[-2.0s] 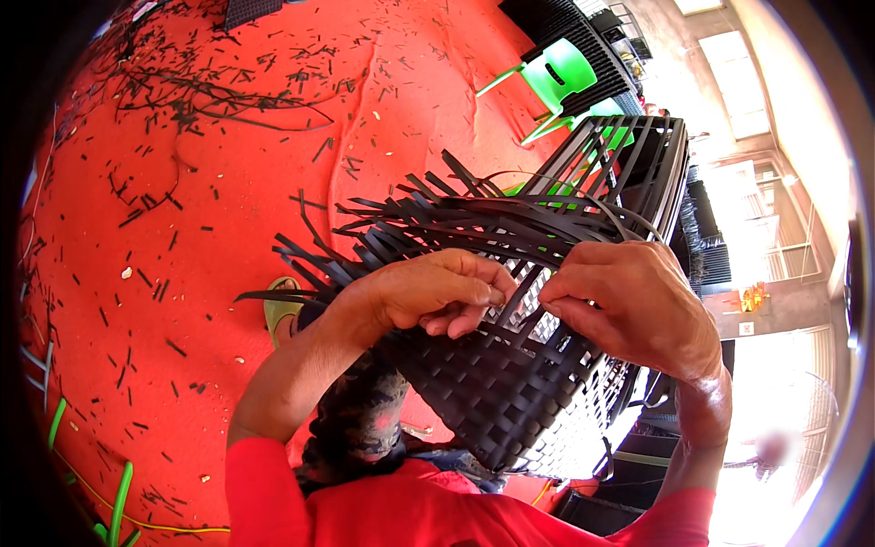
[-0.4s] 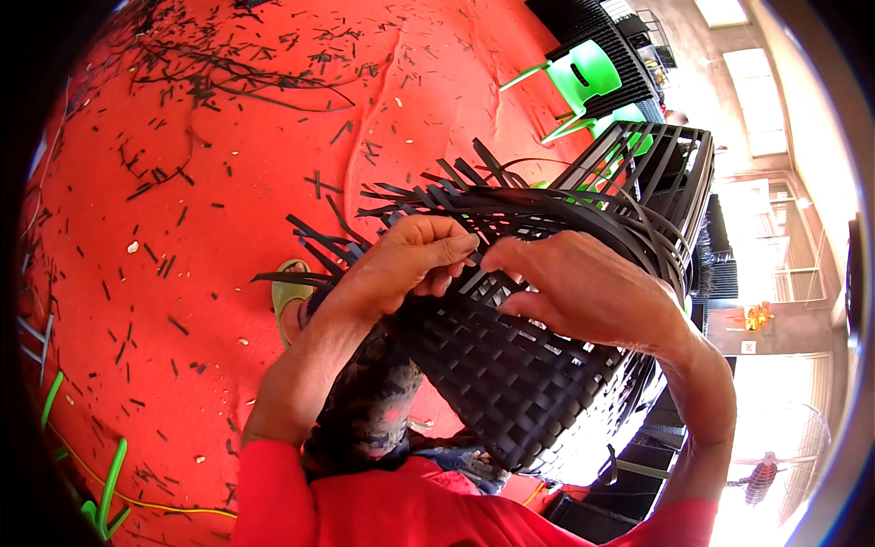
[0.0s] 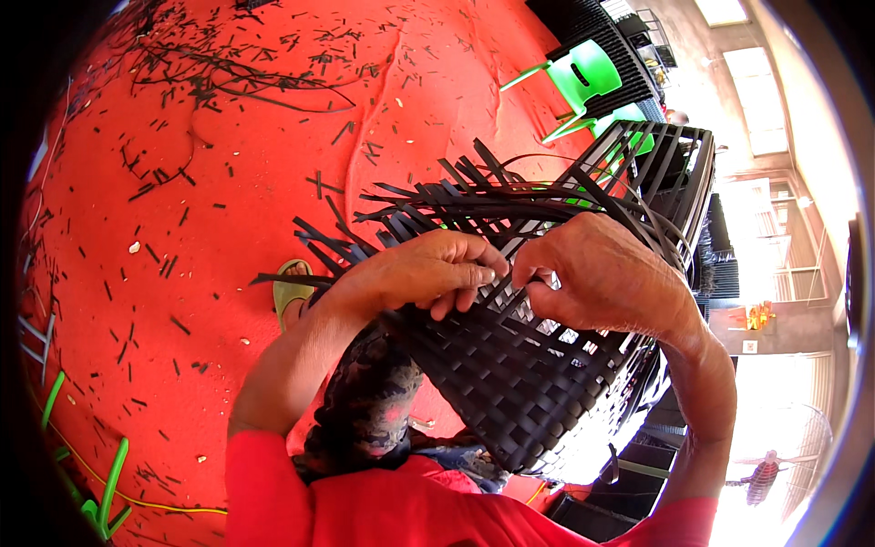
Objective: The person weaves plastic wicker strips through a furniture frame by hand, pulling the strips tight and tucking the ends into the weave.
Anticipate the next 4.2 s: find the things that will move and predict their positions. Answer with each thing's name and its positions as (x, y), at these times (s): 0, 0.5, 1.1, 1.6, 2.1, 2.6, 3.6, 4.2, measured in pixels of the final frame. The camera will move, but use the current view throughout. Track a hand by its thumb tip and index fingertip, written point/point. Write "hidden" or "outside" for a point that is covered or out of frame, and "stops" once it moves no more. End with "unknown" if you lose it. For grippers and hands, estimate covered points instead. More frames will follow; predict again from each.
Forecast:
black plastic wicker strip: (507, 304) (501, 289) (427, 266) (283, 204) (219, 155) (179, 114) hidden hidden
left hand: (492, 271)/(500, 282) (492, 282)/(498, 289) (394, 237)/(383, 249) (214, 179)/(219, 177) (186, 135)/(188, 135) (156, 88)/(158, 91) (610, 436)/(600, 429) (586, 409)/(601, 407)
right hand: (540, 287)/(531, 280) (529, 290)/(520, 282) (553, 491)/(578, 443) (525, 467)/(571, 427) (581, 451)/(608, 442) (585, 446)/(594, 437) (572, 445)/(589, 430) (570, 440)/(586, 428)

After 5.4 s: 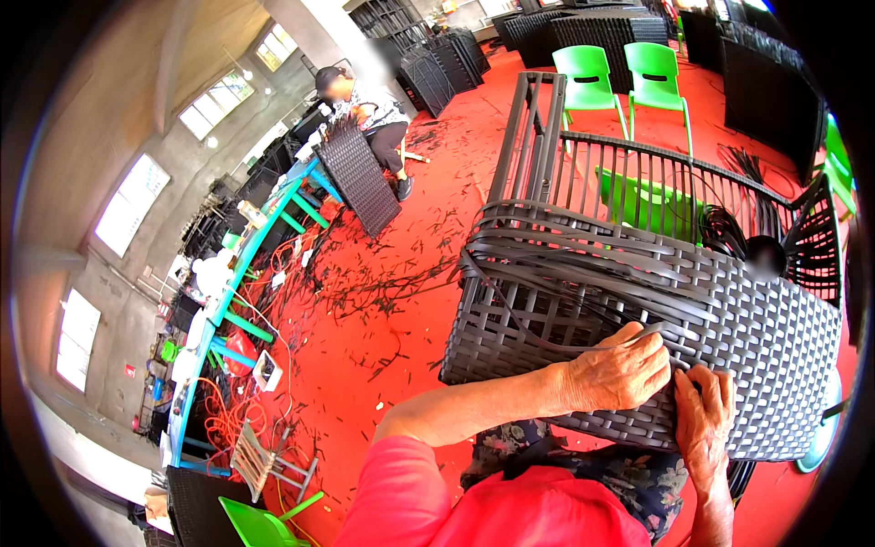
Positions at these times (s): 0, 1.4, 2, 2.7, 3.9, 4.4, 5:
left hand: (648, 379)/(658, 363) (642, 381)/(650, 360) (588, 344)/(604, 332) (604, 398)/(623, 378) (478, 340)/(466, 319) (461, 327)/(464, 309) (464, 312)/(486, 314)
right hand: (684, 395)/(683, 375) (691, 398)/(695, 373) (676, 403)/(685, 378) (641, 451)/(675, 407) (684, 427)/(710, 389) (688, 421)/(711, 386) (703, 412)/(718, 378)

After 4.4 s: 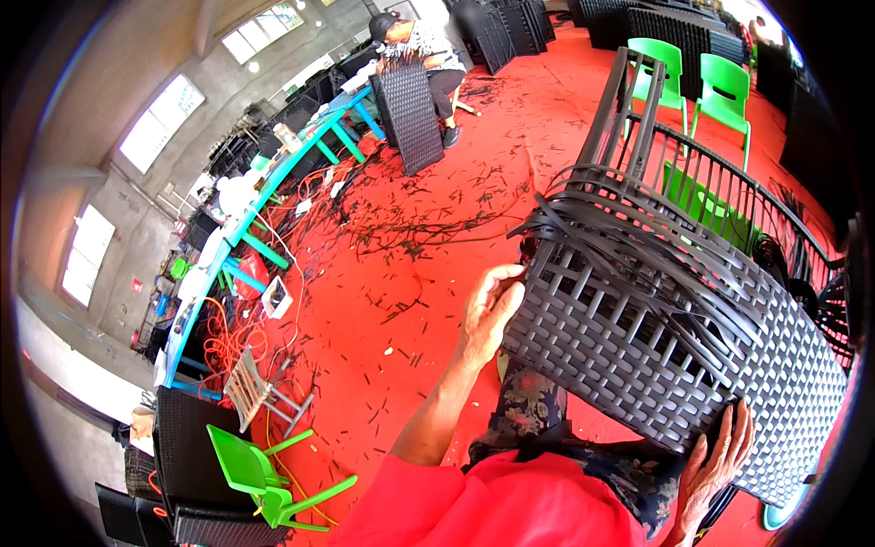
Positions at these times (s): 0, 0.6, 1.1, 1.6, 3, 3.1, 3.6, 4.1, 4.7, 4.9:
left hand: (517, 288)/(521, 269) (516, 272)/(538, 280) (490, 273)/(507, 266) (665, 398)/(688, 391) (689, 347)/(704, 339) (690, 339)/(703, 331) (671, 374)/(692, 363) (650, 342)/(664, 328) (649, 326)/(668, 321) (633, 339)/(655, 338)
right hand: (707, 436)/(734, 408) (719, 432)/(740, 402) (701, 434)/(728, 404) (682, 441)/(714, 414) (696, 417)/(716, 391) (698, 406)/(712, 381) (696, 398)/(702, 377) (686, 387)/(700, 370) (683, 392)/(700, 370) (675, 407)/(697, 379)

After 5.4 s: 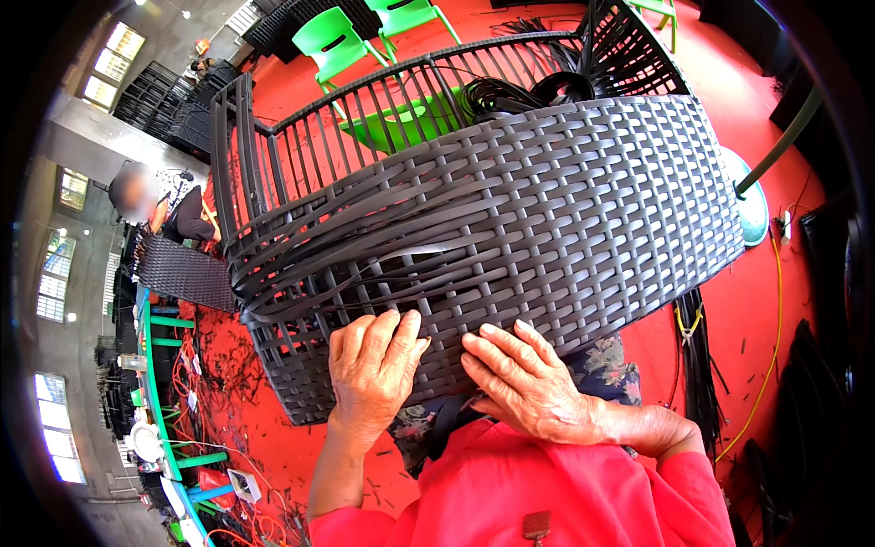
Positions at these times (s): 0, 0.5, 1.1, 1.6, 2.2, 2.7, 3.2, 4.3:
left hand: (419, 344)/(414, 316) (424, 343)/(416, 314) (327, 331)/(320, 320) (329, 358)/(314, 341) (261, 372)/(266, 360) (259, 365)/(275, 339) (293, 362)/(310, 340) (300, 342)/(307, 329)
right hand: (480, 404)/(465, 353) (495, 352)/(486, 301) (486, 338)/(467, 298) (426, 356)/(389, 322) (438, 345)/(400, 320) (466, 326)/(433, 299) (482, 320)/(462, 288) (441, 399)/(421, 352)

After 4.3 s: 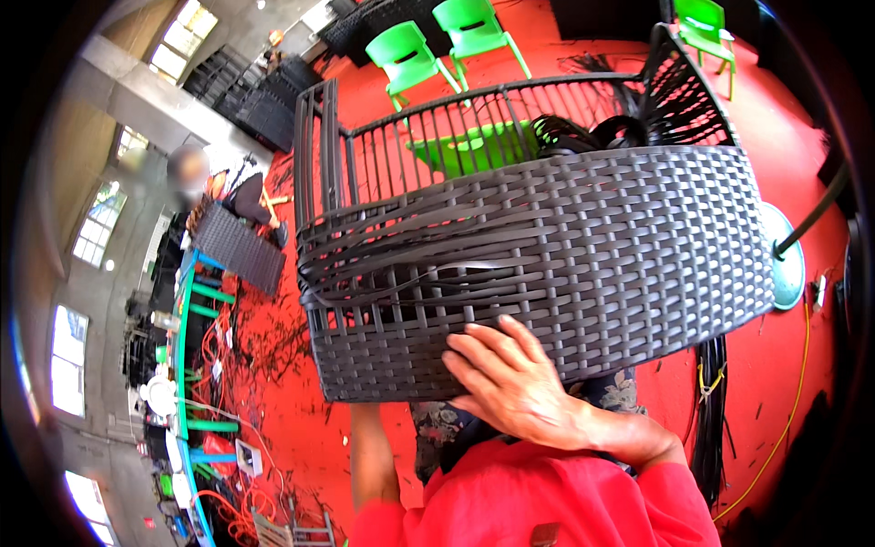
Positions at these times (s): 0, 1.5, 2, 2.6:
black plastic wicker strip: hidden (474, 339) (369, 367) (545, 354)
left hand: (342, 332)/(351, 322) (458, 368)/(454, 351) (204, 354)/(196, 336) (541, 425)/(562, 408)
right hand: (461, 402)/(452, 356) (489, 361)/(473, 322) (488, 371)/(469, 350) (551, 334)/(516, 322)

